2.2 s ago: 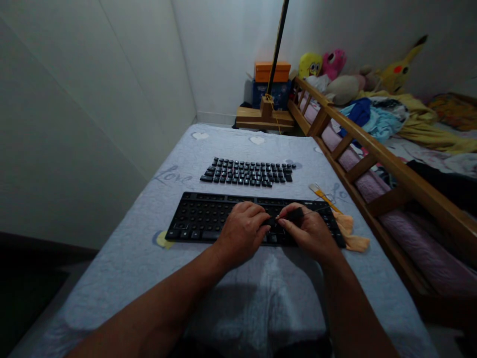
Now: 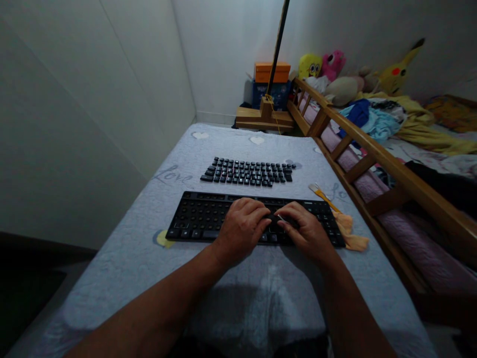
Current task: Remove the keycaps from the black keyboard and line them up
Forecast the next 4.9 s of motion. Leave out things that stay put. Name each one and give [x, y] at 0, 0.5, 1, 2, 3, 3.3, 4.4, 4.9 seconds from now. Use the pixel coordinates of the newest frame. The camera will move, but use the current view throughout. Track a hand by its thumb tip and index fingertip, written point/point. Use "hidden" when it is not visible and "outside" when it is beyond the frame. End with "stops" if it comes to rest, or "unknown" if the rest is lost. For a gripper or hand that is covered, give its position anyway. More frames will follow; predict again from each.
black-handled wire keycap puller: [291, 220] [290, 220] [292, 216] hidden hidden hidden [297, 181] [312, 194]
long black keycap: [274, 221] [274, 221] [276, 218] [283, 185] stops
left hand: [270, 219]/[271, 216] [269, 218]/[269, 221] [269, 218]/[270, 214] [264, 219]/[271, 216] [263, 219]/[270, 215] [263, 218]/[269, 215] [263, 218]/[269, 215] [234, 199]/[239, 194]
right hand: [281, 221]/[275, 219] [278, 222]/[273, 224] [281, 220]/[275, 217] [284, 187]/[282, 184] [283, 186]/[280, 184] [284, 186]/[281, 184] [288, 179]/[286, 181] [318, 185]/[301, 191]

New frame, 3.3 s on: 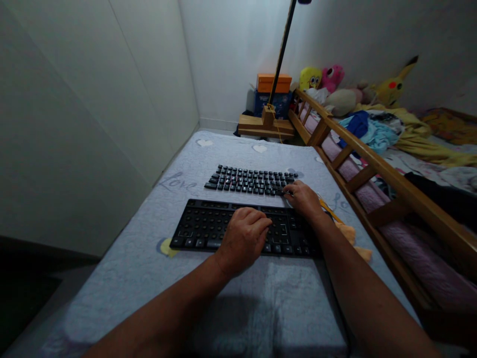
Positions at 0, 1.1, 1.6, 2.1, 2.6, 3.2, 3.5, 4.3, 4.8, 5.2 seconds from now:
black-handled wire keycap puller: hidden [300, 191] [315, 206] [294, 218] [282, 218] [210, 238] [212, 239] [235, 235] [203, 238] [201, 237]
left hand: [267, 228]/[273, 225] [267, 228]/[272, 225] [239, 209]/[243, 204] [193, 200]/[195, 199] stops
right hand: [286, 195]/[283, 193] [291, 189]/[288, 191] [321, 197]/[304, 202] [295, 205]/[288, 209] [269, 217]/[267, 212] [196, 247]/[192, 239] [199, 244]/[196, 239] [220, 240]/[218, 235] [190, 248]/[187, 241] [187, 246]/[186, 243]

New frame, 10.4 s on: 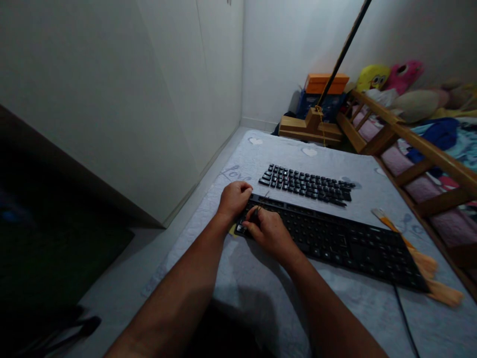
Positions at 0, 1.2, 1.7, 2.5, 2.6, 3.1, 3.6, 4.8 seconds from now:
black-handled wire keycap puller: [257, 213] [247, 219] [244, 224] [256, 211] [256, 211] [260, 206] [283, 200] [292, 204]
small black keycap: [241, 228] [241, 228] [241, 228] [241, 228] [241, 228] [248, 214] [269, 205] [260, 187]
left hand: [250, 190]/[253, 192] [250, 190]/[253, 192] [249, 189]/[253, 191] [249, 190]/[253, 192] [250, 190]/[253, 192] [250, 190]/[253, 191] [267, 211]/[269, 205] [259, 190]/[261, 186]
right hand: [246, 224]/[246, 222] [242, 228]/[240, 228] [241, 230]/[240, 233] [245, 220]/[245, 219] [246, 219]/[246, 219] [249, 216]/[248, 216] [271, 201]/[271, 202] [283, 200]/[283, 201]

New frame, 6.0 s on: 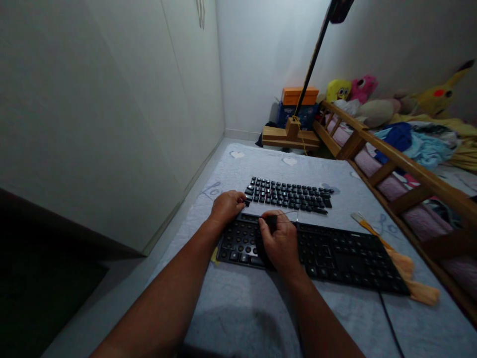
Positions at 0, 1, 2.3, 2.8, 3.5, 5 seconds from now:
black-handled wire keycap puller: [271, 222] [271, 222] [272, 222] [272, 222] [271, 223] [259, 248]
left hand: [243, 205]/[246, 200] [242, 206]/[246, 202] [243, 204]/[246, 199] [242, 203]/[245, 200] [241, 203]/[244, 200] [231, 213]/[236, 212]
right hand: [264, 220]/[262, 220] [264, 219]/[262, 220] [265, 220]/[262, 220] [264, 220]/[262, 220] [264, 220]/[262, 220] [244, 250]/[241, 249]

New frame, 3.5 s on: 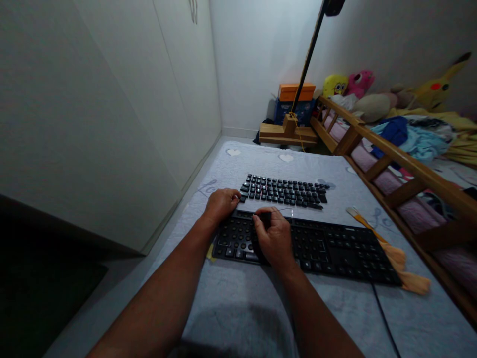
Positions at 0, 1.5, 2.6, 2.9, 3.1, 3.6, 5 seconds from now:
black-handled wire keycap puller: [265, 219] [253, 243] [244, 258] [245, 256] [244, 256] [250, 247] [243, 236]
left hand: [237, 200]/[240, 197] [226, 210]/[231, 209] stops
right hand: [258, 216]/[257, 216] [239, 246]/[236, 245] [234, 262]/[233, 265] [234, 259]/[235, 262] [232, 259]/[235, 263] [235, 251]/[237, 253] [231, 244]/[231, 246]

